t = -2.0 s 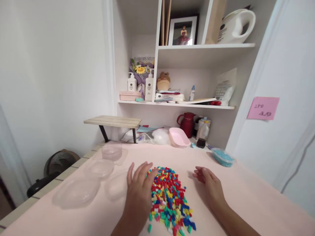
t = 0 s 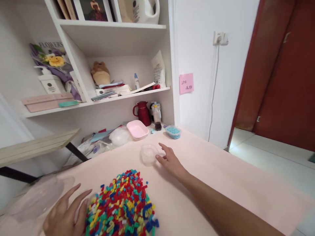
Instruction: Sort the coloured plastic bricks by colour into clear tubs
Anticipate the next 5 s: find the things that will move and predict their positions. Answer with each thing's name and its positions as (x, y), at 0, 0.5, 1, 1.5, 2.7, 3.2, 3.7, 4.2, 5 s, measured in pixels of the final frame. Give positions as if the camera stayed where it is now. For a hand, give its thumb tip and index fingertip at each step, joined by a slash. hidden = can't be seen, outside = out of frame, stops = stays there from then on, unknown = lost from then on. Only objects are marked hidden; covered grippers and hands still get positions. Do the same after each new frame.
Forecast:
small clear plastic tub: (150, 154) (148, 157) (151, 159) stops
pile of coloured plastic bricks: (122, 206) (122, 206) (122, 206) (125, 214) (123, 221) (118, 224) (116, 227) stops
left hand: (83, 200)/(88, 192) (72, 202)/(80, 199) (76, 203)/(84, 197) (113, 225)/(122, 206) (106, 215)/(113, 203) (93, 213)/(98, 201) (80, 214)/(87, 208) (84, 215)/(91, 219) (78, 210)/(88, 214)
right hand: (158, 156)/(159, 144) (156, 168)/(150, 157) (166, 166)/(160, 165) (156, 175)/(146, 177) (148, 189)/(141, 190) (147, 189)/(140, 191) (148, 189)/(141, 192) (150, 203)/(148, 202) (151, 201)/(147, 199)

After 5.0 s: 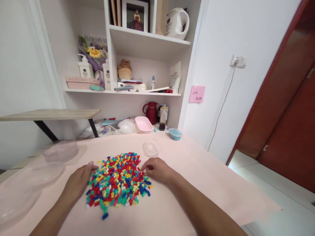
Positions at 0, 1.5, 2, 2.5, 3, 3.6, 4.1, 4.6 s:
small red brick: hidden hidden hidden hidden (139, 165) (150, 145) (148, 151) (148, 151)
right hand: (146, 174)/(143, 173) (145, 165)/(139, 164) (146, 168)/(140, 164) (147, 173)/(144, 172) (144, 168)/(137, 167) (154, 147)/(152, 148) (160, 147)/(157, 146) (155, 155)/(154, 155)

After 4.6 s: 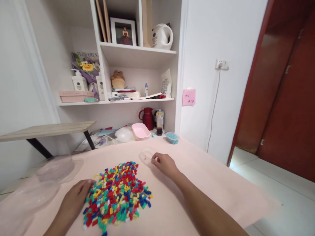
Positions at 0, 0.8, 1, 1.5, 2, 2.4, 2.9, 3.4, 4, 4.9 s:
pile of coloured plastic bricks: (117, 194) (117, 194) (117, 194) (111, 199) (111, 199) (111, 199) (106, 199) (111, 192) stops
right hand: (154, 162)/(153, 162) (144, 187)/(145, 189) (148, 206)/(151, 208) (121, 199)/(112, 193) (105, 220)/(103, 218) (137, 203)/(134, 213) (122, 199)/(112, 199) (147, 174)/(142, 173) (148, 175)/(142, 172) (147, 175)/(141, 175)

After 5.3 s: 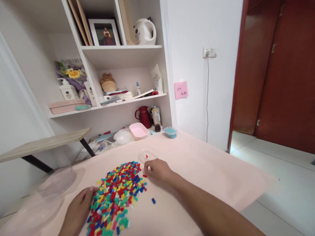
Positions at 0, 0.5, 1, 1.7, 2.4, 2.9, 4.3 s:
small red brick: (145, 176) (145, 176) (146, 176) (150, 176) (153, 164) stops
right hand: (149, 174)/(146, 174) (148, 175)/(142, 172) (149, 175)/(146, 177) (152, 177)/(151, 175) (155, 150)/(153, 153) (152, 172)/(146, 174) (148, 193)/(139, 189)

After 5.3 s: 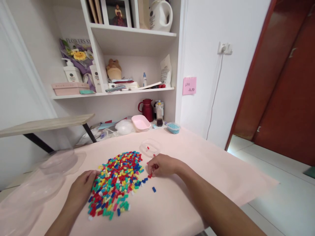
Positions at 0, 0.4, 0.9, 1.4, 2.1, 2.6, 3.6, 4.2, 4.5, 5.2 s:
small red brick: (150, 176) (149, 177) (149, 177) (150, 177) (154, 151) stops
right hand: (156, 177)/(152, 176) (155, 146)/(154, 143) (152, 158)/(149, 160) (153, 179)/(147, 177) (158, 142)/(155, 137) (151, 151)/(148, 153) (145, 169)/(135, 173) (149, 170)/(143, 173) (154, 174)/(149, 175) (151, 173)/(148, 174)

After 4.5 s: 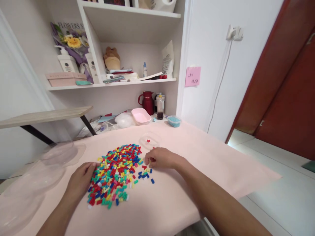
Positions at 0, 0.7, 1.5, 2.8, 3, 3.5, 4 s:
left hand: (95, 164)/(99, 166) (95, 165)/(99, 167) (95, 164)/(98, 167) (94, 164)/(98, 168) (95, 164)/(98, 166) (93, 160)/(98, 166) (85, 160)/(97, 168)
right hand: (152, 167)/(148, 167) (150, 166)/(147, 166) (148, 155)/(143, 156) (158, 134)/(156, 128) (160, 132)/(156, 131) (155, 137)/(152, 137) (155, 138)/(151, 138)

